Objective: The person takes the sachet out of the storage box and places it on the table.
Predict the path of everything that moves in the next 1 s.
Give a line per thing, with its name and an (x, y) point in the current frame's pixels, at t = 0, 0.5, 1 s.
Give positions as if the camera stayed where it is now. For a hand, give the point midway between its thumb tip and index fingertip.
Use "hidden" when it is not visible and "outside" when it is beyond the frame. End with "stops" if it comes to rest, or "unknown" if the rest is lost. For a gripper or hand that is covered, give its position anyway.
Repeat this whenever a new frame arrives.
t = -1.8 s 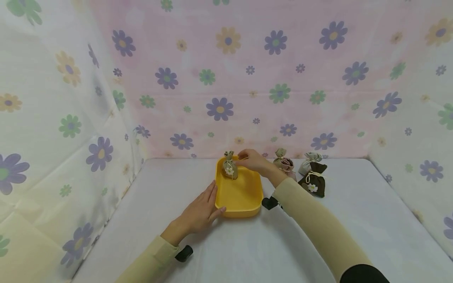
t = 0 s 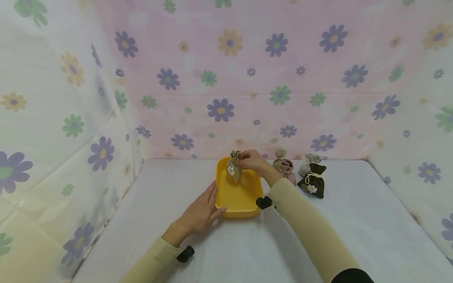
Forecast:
olive-beige fabric sachet with white flower: (235, 167) (248, 167) (265, 173)
right hand: (231, 162) (244, 161) (263, 169)

